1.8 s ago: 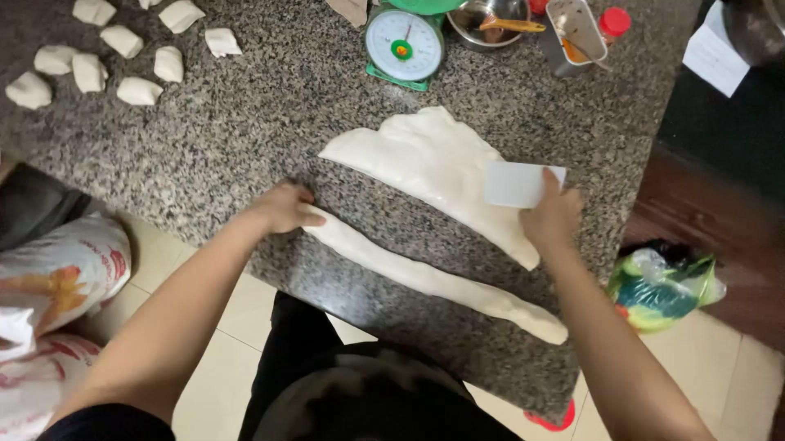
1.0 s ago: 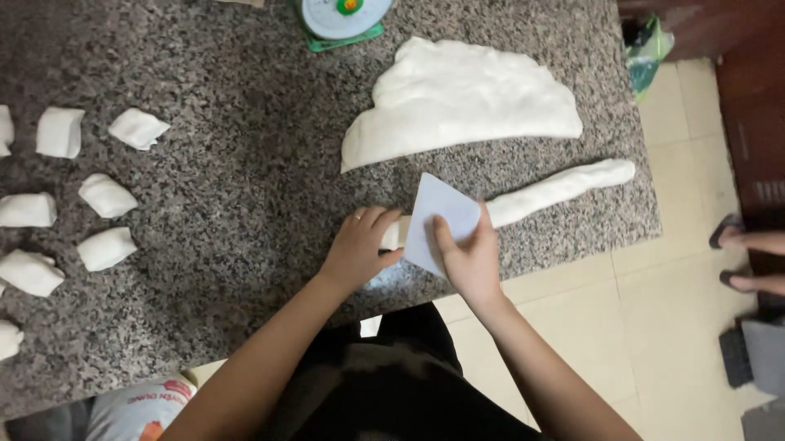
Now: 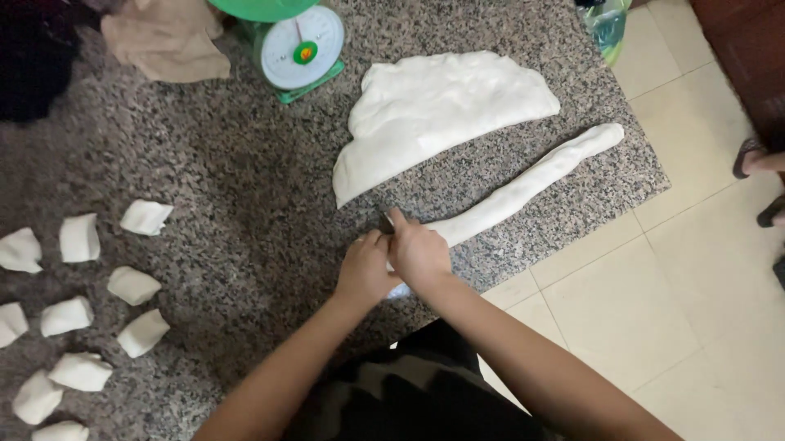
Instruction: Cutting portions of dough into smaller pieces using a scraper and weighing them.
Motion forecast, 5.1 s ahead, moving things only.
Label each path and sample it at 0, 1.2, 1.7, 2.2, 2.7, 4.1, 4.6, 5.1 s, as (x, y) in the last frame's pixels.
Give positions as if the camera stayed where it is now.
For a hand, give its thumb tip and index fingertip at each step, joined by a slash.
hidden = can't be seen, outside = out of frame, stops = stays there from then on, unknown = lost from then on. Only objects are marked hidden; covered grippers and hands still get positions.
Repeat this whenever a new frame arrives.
white plastic dough scraper: (391, 220) (423, 232) (429, 234) (411, 235) (376, 209) (381, 210) (380, 211) (386, 223)
small dough portion: hidden outside (345, 112) (378, 235) (369, 244) outside outside (225, 156)
left hand: (406, 271)/(391, 245) (276, 10)/outside (345, 88)/(347, 94) (387, 243)/(349, 228) (381, 255)/(368, 222) (277, 11)/outside (276, 12)/outside (245, 162)/(204, 136)
right hand: (394, 237)/(396, 216) (420, 220)/(436, 192) (423, 220)/(440, 198) (410, 227)/(414, 200) (380, 218)/(376, 199) (386, 220)/(387, 191) stops

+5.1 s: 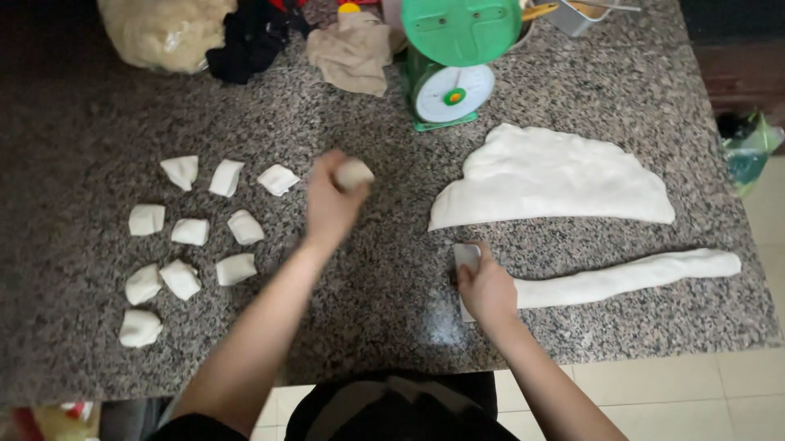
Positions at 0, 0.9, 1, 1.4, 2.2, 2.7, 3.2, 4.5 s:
white plastic dough scraper: (466, 269) (480, 284) (485, 286) (574, 307) (524, 289) (513, 271) (514, 260) (473, 291)
long dough strip: (613, 281) (613, 281) (613, 281) (609, 278) (627, 271) stops
small dough portion: (353, 174) (199, 328) (196, 322) stops
small dough portion: hidden hidden hidden hidden hidden (481, 255) (461, 58) (448, 287)
left hand: (365, 182)/(342, 154) (238, 341)/(192, 335) (250, 344)/(208, 338) (481, 321)/(475, 289) (504, 299)/(500, 284) (484, 268)/(478, 224) (463, 70)/(452, 53) (456, 305)/(442, 272)
right hand: (464, 269)/(470, 244) (473, 276)/(479, 246) (480, 278)/(485, 248) (571, 294)/(581, 265) (522, 285)/(521, 261) (518, 278)/(514, 250) (519, 273)/(516, 246) (475, 287)/(470, 256)

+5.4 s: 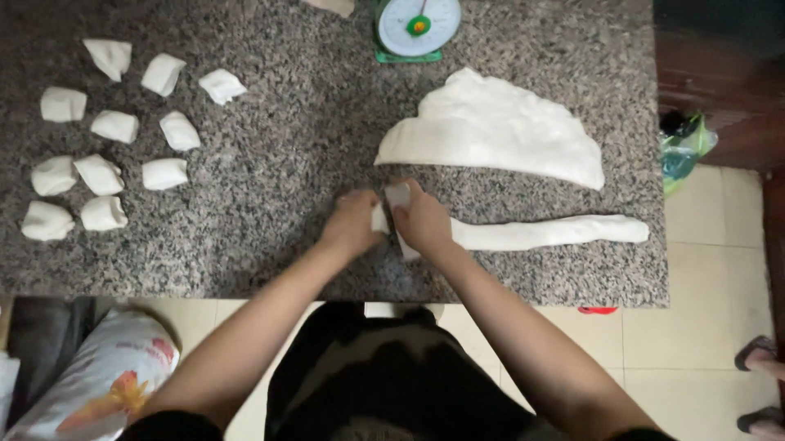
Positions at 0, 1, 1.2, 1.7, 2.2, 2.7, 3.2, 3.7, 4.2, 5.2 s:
white plastic dough scraper: (400, 214) (514, 235) (510, 233) (483, 243) (430, 240) (485, 250) (524, 258) (481, 247) (471, 217) (471, 206)
long dough strip: (542, 233) (542, 233) (542, 233) (542, 233) (542, 233) (542, 233) (542, 233) (554, 237) (559, 242) (559, 242)
small dough portion: (379, 218) outside outside (403, 25) (69, 192) (159, 225) stops
tiny dough scrap: (402, 212) (402, 212) (402, 212) (402, 212) (402, 212) (402, 212) (421, 221) hidden hidden hidden
thin dough sliver: hidden (390, 219) (390, 219) (390, 219) (390, 219) (390, 219) (415, 223) hidden hidden (427, 206)
left hand: (379, 233)/(375, 200) outside outside (413, 49)/outside (108, 194)/(74, 209) (357, 240)/(347, 232) (426, 227)/(427, 213) (449, 256)/(457, 212) (454, 262)/(455, 228) outside
right hand: (402, 210)/(400, 189) (511, 218)/(527, 195) (504, 217)/(519, 194) (480, 226)/(492, 202) (425, 226)/(430, 198) (480, 236)/(490, 211) (519, 242)/(533, 220) (480, 236)/(487, 211) (473, 224)/(476, 203) (471, 219)/(475, 195)

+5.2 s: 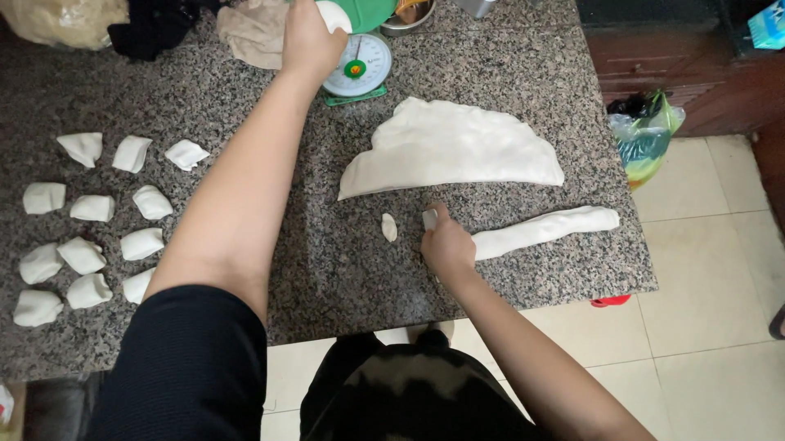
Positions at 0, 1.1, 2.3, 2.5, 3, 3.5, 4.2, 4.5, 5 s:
white plastic dough scraper: (430, 220) (427, 225) (371, 245) (373, 251) (374, 253) (380, 253) (467, 254) (461, 236) (450, 213)
long dough strip: (530, 230) (530, 230) (530, 230) (530, 230) (530, 230) (530, 230) (519, 224) (544, 213) (544, 213)
small dough portion: (334, 16) (373, 239) (363, 265) (356, 279) (140, 104) (228, 149) stops
small dough portion: hidden hidden hidden hidden hidden hidden hidden (447, 246) (376, 90)
left hand: (340, 29)/outside (365, 258)/(385, 240) (377, 282)/(365, 250) (367, 295)/(354, 273) (168, 80)/(118, 70) (238, 179)/(213, 178) (447, 267)/(447, 228) (448, 264)/(444, 233) (380, 116)/(365, 65)
right hand: (432, 233)/(433, 209) (429, 232)/(430, 207) (371, 245)/(369, 222) (370, 246)/(370, 220) (373, 249)/(373, 224) (379, 248)/(381, 221) (467, 247)/(473, 224) (458, 240)/(459, 218) (452, 226)/(452, 201)

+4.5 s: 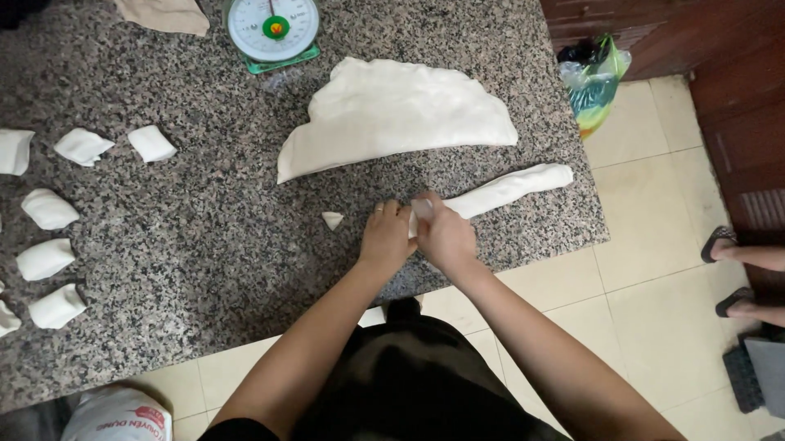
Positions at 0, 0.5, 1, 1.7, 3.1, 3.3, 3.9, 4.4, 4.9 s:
white plastic dough scraper: (423, 214) (409, 191) (407, 191) (405, 188) stops
small dough portion: (412, 224) (313, 64) outside outside outside outside outside outside outside
tiny dough scrap: (332, 219) (332, 219) (332, 219) (331, 188) hidden hidden hidden hidden hidden
left hand: (414, 244)/(406, 212) (319, 94)/(292, 36) outside (325, 183)/(328, 171) outside outside outside outside outside
right hand: (421, 219)/(419, 195) (413, 205)/(410, 179) (411, 203)/(410, 178) (412, 200)/(410, 174) stops

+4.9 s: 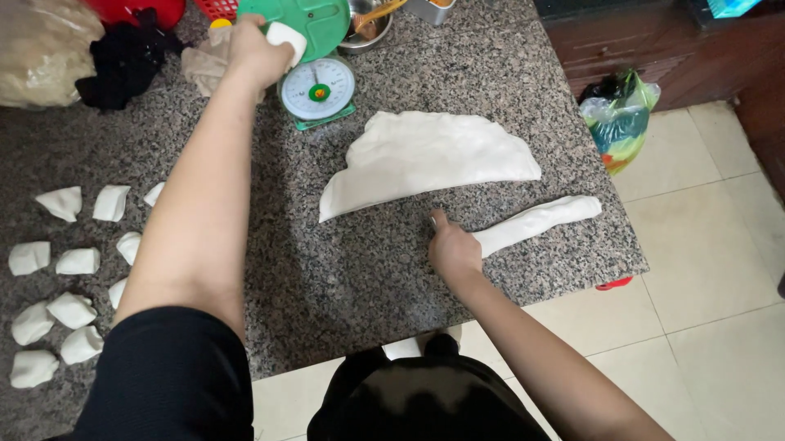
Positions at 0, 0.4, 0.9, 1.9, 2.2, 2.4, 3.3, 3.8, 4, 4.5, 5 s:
white plastic dough scraper: (434, 223) (434, 227) (436, 238) (391, 265) (389, 269) (388, 270) (488, 258) (473, 232) stops
long dough strip: (530, 223) (530, 223) (530, 223) (530, 223) (530, 223) (530, 223) (529, 223) (545, 218) stops
small dough portion: (286, 42) (378, 199) (381, 269) (370, 284) (242, 238) (153, 209) (201, 226) (201, 226) (201, 226) hidden hidden
small dough portion: hidden hidden hidden hidden hidden hidden hidden (462, 248) (440, 214) (317, 38) (317, 43)
left hand: (288, 45)/(261, 15) (377, 181)/(383, 178) (394, 279)/(372, 259) (379, 290)/(368, 270) (224, 223)/(232, 220) (155, 205)/(137, 211) (462, 270)/(460, 231) (467, 266)/(458, 232) (442, 228)/(433, 188) (318, 51)/(295, 15) (321, 56)/(299, 26)
right hand: (443, 237)/(436, 211) (440, 240)/(436, 214) (440, 248)/(438, 224) (390, 267)/(387, 242) (389, 273)/(385, 246) (388, 273)/(384, 246) (486, 245)/(491, 222) (471, 236)/(472, 212) (468, 231)/(471, 207) (472, 234)/(472, 210) (472, 236)/(473, 214)

